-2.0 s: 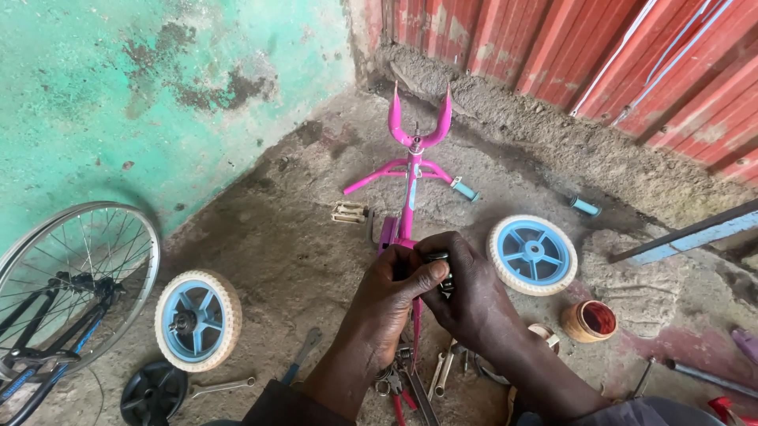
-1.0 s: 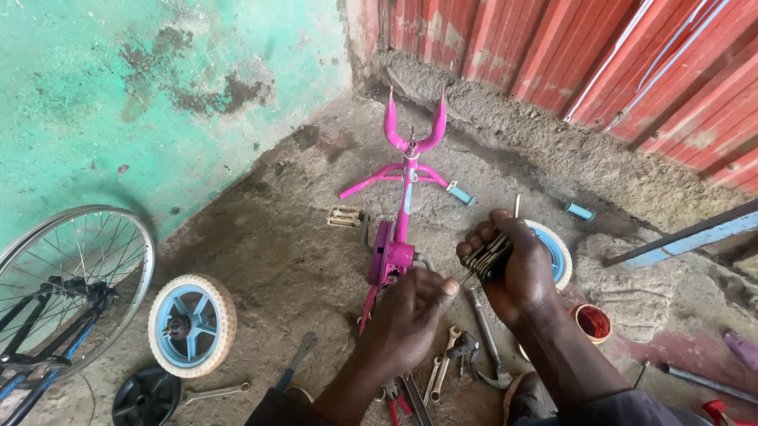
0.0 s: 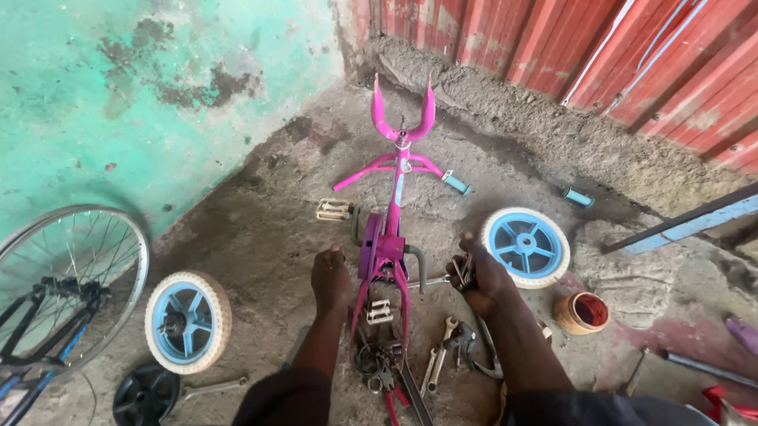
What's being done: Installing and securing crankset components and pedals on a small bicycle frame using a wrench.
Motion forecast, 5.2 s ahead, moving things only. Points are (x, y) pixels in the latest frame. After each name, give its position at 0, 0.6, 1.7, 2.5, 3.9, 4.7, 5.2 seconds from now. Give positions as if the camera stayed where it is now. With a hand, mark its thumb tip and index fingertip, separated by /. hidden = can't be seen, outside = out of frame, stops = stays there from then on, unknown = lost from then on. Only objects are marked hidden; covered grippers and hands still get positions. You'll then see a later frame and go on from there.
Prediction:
pink bicycle frame: (393, 215) (408, 208) (408, 203) (408, 204) (387, 210) stops
folding hex key set: (462, 272) (449, 264) hidden hidden (387, 316) stops
metal crank with white pedal: (335, 211) (345, 206) (348, 203) (349, 204) (333, 220) (323, 263) (326, 249)
left hand: (335, 248)/(339, 258) (404, 279)/(376, 245) (402, 274)/(378, 247) (404, 273)/(379, 246) (398, 275)/(340, 242) (401, 275)/(348, 248) (401, 275)/(347, 250)
right hand: (468, 232)/(463, 245) (441, 267)/(440, 263) (431, 246)/(408, 248) (425, 246)/(410, 253) (413, 254)/(403, 279) (421, 213)/(414, 230) (429, 229)/(433, 245)

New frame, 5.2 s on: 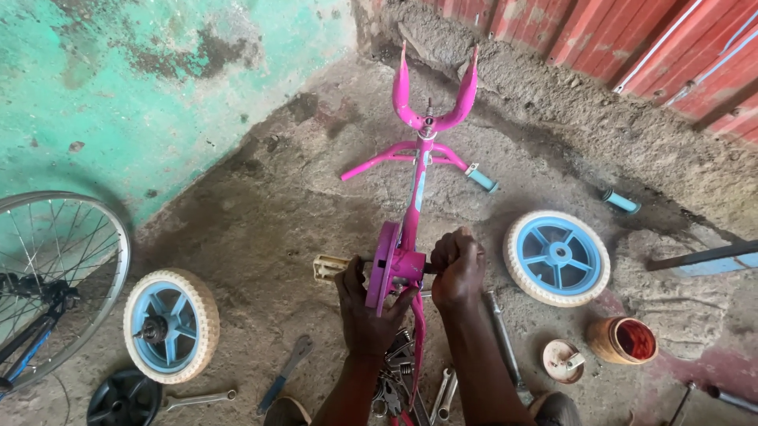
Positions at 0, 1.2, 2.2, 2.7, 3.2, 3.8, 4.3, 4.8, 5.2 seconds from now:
metal crank with white pedal: (332, 269) (322, 289) (345, 236) (322, 288) (322, 289) (327, 227) (345, 216) (348, 229) (347, 216)
left hand: (419, 291)/(357, 258) (419, 287)/(381, 257) (419, 289)/(365, 250) (419, 287)/(360, 254) (417, 307)/(360, 288) (393, 293)/(387, 283) (392, 298)/(370, 292) (396, 303)/(378, 302) (390, 303)/(375, 310)
right hand: (457, 240)/(461, 261) (465, 244)/(452, 233) (455, 311)/(438, 304) (471, 211)/(449, 234) (466, 220)/(457, 220) (462, 277)/(439, 294) (449, 295)/(441, 334) (457, 269)/(430, 299) (452, 268)/(438, 300)

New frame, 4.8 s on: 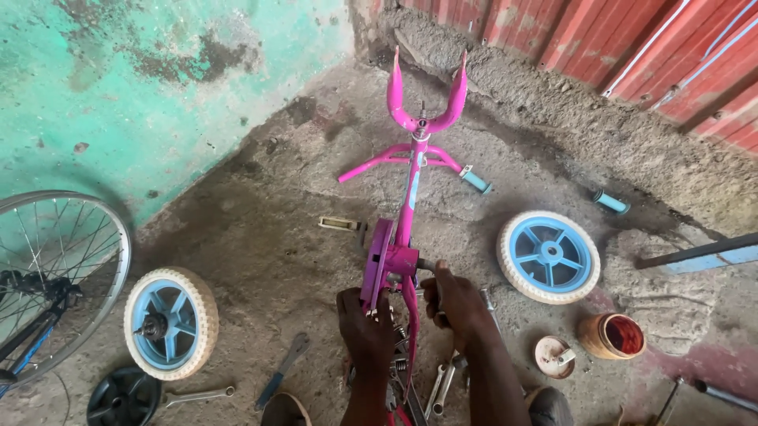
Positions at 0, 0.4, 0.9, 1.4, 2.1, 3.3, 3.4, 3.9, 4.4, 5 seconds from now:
metal crank with white pedal: (340, 224) (339, 212) (319, 233) (315, 292) (316, 287) (316, 288) (311, 267) (314, 243) (320, 237) (315, 236)
left hand: (387, 295)/(370, 294) (381, 296)/(367, 303) (377, 300)/(362, 304) (374, 304)/(361, 304) (378, 302)/(363, 304) (381, 298)/(364, 305) (379, 300)/(363, 305) (382, 302)/(364, 271) (355, 265)/(374, 256) (362, 275)/(367, 287)
right hand: (445, 262)/(419, 291) (441, 261)/(427, 292) (437, 273)/(425, 280) (437, 240)/(434, 240) (459, 209)/(444, 218) (456, 213)/(437, 218) (437, 238)/(429, 233) (448, 258)/(427, 257) (484, 371)/(497, 362) (462, 350)/(468, 366)

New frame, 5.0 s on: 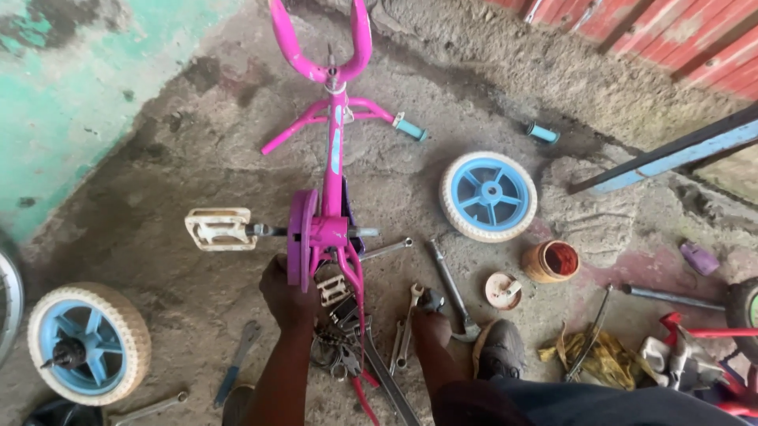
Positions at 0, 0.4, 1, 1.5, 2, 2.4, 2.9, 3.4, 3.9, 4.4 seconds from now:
large adjustable wrench: (386, 381) (386, 381) (396, 368) (404, 358) (383, 351) (370, 380) stops
left hand: (286, 262)/(295, 275) (307, 271)/(307, 277) (304, 270)/(294, 282) (304, 273)/(295, 282) (307, 270)/(300, 282) (302, 263)/(308, 278) (305, 263)/(311, 275) (298, 258)/(309, 272) (295, 258)/(310, 271) (307, 259)/(310, 277)
right hand: (415, 311)/(424, 325) (384, 318)/(396, 317) (379, 357)/(387, 349) (413, 326)/(426, 320) (400, 333)/(409, 333) (383, 344)/(387, 344) (414, 316)/(425, 301) (416, 320)/(423, 305) (420, 322)/(421, 315) (424, 307)/(427, 300)

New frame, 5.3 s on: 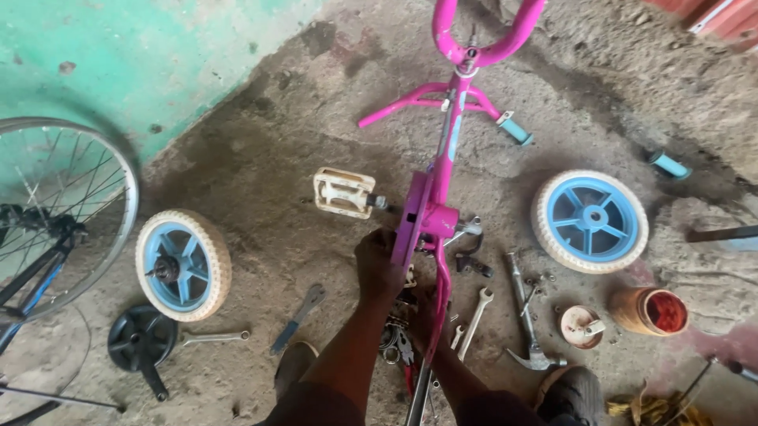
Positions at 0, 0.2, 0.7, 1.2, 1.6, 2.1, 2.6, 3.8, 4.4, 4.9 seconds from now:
white pedal: (409, 276) (409, 276) (409, 276) (416, 296) (422, 312) (429, 332) (442, 339) stops
small metal ring nut: hidden hidden hidden hidden hidden hidden (498, 247) (481, 235) stops
left hand: (406, 235)/(400, 259) (403, 239)/(394, 260) (396, 237)/(403, 255) (403, 251)/(387, 255) (402, 255)/(388, 258) (391, 239)/(392, 258) (397, 242)/(396, 259) stops
right hand: (408, 310)/(412, 290) (394, 321)/(399, 310) (382, 349)/(400, 322) (374, 299)/(374, 280) (380, 294)/(383, 290) (436, 286)/(427, 288) (510, 243)/(502, 241) (491, 241)/(491, 231) (493, 240)/(480, 237) (493, 238)/(484, 236)

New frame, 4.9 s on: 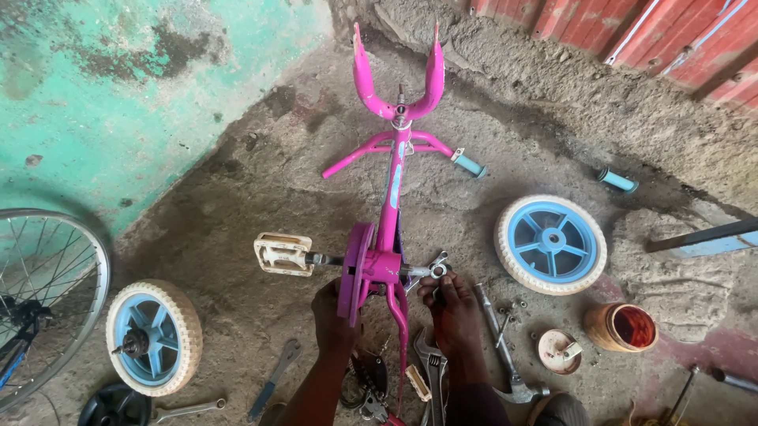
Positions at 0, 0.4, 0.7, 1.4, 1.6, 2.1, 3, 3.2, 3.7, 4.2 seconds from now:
small metal ring nut: (438, 271) (431, 277) (431, 275) (424, 274) (422, 273) (406, 271) (438, 288) (425, 281) (428, 280) (434, 278)
right hand: (447, 278)/(439, 276) (444, 280)/(434, 280) (438, 277)/(432, 277) (405, 283)/(406, 279) (411, 279)/(417, 271) (403, 282)/(409, 264) (470, 274)/(445, 266) (454, 280)/(434, 268) (446, 285)/(433, 278) (448, 284)/(439, 268)

